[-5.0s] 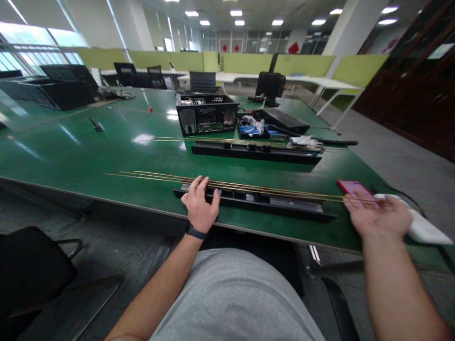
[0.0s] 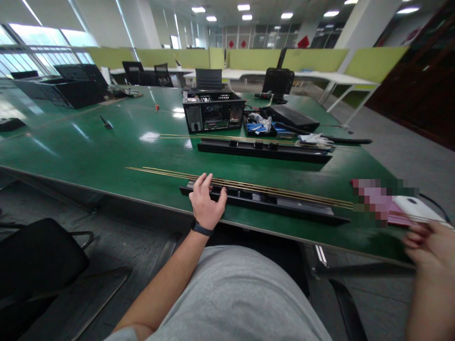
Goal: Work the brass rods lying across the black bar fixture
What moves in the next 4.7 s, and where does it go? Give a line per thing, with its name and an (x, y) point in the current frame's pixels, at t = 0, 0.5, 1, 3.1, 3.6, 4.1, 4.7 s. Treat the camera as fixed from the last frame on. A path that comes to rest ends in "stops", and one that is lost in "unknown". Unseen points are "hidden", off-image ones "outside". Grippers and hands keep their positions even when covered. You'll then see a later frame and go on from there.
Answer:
long thin brass rod: hidden hidden (254, 190) hidden (251, 190) (231, 188) (232, 189)

